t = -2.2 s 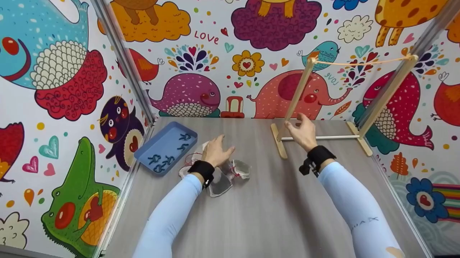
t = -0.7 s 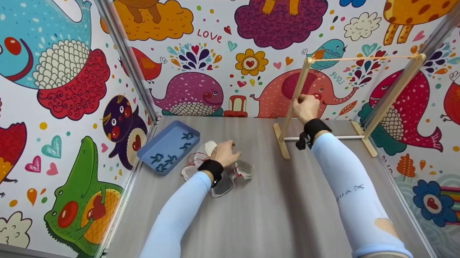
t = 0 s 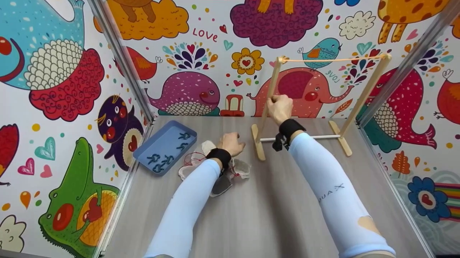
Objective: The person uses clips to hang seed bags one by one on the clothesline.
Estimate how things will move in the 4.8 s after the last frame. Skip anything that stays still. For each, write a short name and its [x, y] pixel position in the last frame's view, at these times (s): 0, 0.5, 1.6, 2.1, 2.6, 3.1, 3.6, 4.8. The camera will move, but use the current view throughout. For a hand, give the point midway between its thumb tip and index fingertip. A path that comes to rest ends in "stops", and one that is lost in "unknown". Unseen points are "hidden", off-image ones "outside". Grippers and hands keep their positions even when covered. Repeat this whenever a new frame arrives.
wooden clothesline rack: [305, 137] [296, 138] [291, 137] [285, 138] [267, 141] [260, 143] stops
left hand: [241, 143] [246, 128] [258, 109] [247, 109] [223, 109] [212, 112] [216, 112] [171, 162]
right hand: [268, 101] [257, 103] [328, 118] [340, 115] [324, 110] [311, 116] [313, 116] [296, 159]

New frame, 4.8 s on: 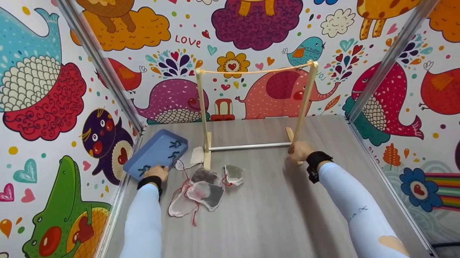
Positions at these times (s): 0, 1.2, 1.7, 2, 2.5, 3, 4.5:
greenish mesh seed bag: [234, 175] [234, 175] [234, 175] [234, 175] [234, 175] [234, 175] [224, 154]
dark green clip: hidden hidden hidden [205, 143] [237, 144] [241, 150] [251, 130]
right hand: [289, 159] [284, 161] [273, 155] [262, 151] [241, 149] [244, 154] [259, 135]

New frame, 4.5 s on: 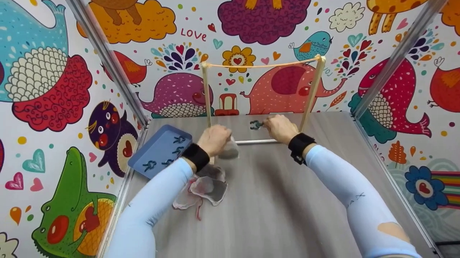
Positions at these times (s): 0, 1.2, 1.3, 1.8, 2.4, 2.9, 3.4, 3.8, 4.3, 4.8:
greenish mesh seed bag: [229, 148] [223, 93] [223, 93] [225, 94] [230, 102] stops
dark green clip: [256, 125] [232, 72] [231, 73] [226, 75] [229, 86] stops
left hand: [227, 142] [215, 75] [215, 75] [216, 74] [222, 85] [187, 95] [160, 155] [159, 171] stops
right hand: [264, 130] [243, 75] [243, 74] [237, 78] [249, 100] [274, 119] [284, 138] [286, 148] [284, 152] [283, 156]

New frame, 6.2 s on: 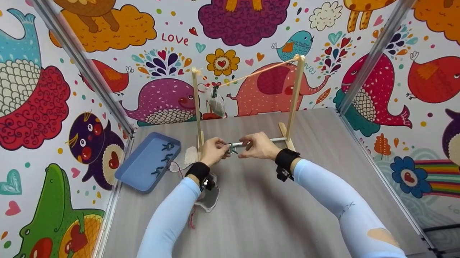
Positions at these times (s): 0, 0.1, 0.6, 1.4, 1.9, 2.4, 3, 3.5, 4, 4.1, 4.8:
dark grey mesh seed bag: [208, 199] [208, 199] [208, 199] [204, 197] [209, 185] [231, 117] [227, 101] [228, 105] [231, 108] [231, 108] [234, 106]
dark green clip: [232, 149] [235, 149] [241, 148] [260, 153] [261, 154] [260, 155] [258, 149] [243, 100] [235, 89] stops
left hand: [228, 149] [230, 149] [217, 152] [193, 195] [210, 171] [227, 113] [225, 87] [224, 92] [225, 94] [225, 94] [230, 100]
right hand: [239, 153] [238, 153] [247, 154] [269, 156] [269, 158] [268, 158] [265, 152] [255, 109] [245, 93] [244, 94] [253, 108]

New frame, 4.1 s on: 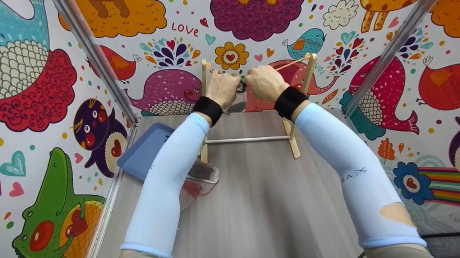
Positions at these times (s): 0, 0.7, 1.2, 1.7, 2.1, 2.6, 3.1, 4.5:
dark green clip: [160, 162] [160, 162] [160, 162] hidden hidden hidden hidden [204, 149]
left hand: [233, 89] [238, 95] [222, 141] [194, 146] [165, 156] [157, 167] [152, 169] [203, 145]
right hand: [252, 89] [261, 104] [267, 135] [274, 142] [278, 149] [277, 152] [275, 153] [261, 155]

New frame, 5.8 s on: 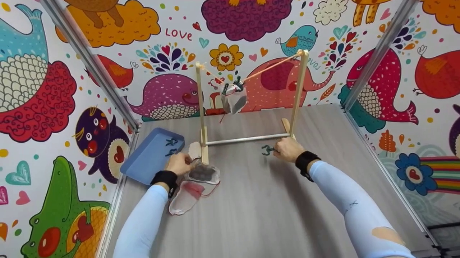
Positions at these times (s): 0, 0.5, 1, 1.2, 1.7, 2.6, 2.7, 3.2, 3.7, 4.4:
dark brown mesh seed bag: [204, 173] [213, 177] [197, 171] [198, 170] [234, 152] [252, 87] [250, 87] [251, 95] stops
dark green clip: [267, 150] [274, 151] [274, 153] [274, 153] [276, 155] [277, 150] [277, 147] [272, 117] [264, 69] [255, 80]
left hand: [194, 167] [218, 181] [219, 178] [219, 177] [229, 149] [250, 82] stops
right hand: [277, 156] [285, 158] [285, 159] [285, 160] [285, 160] [285, 155] [284, 153] [279, 123] [277, 74] [262, 83]

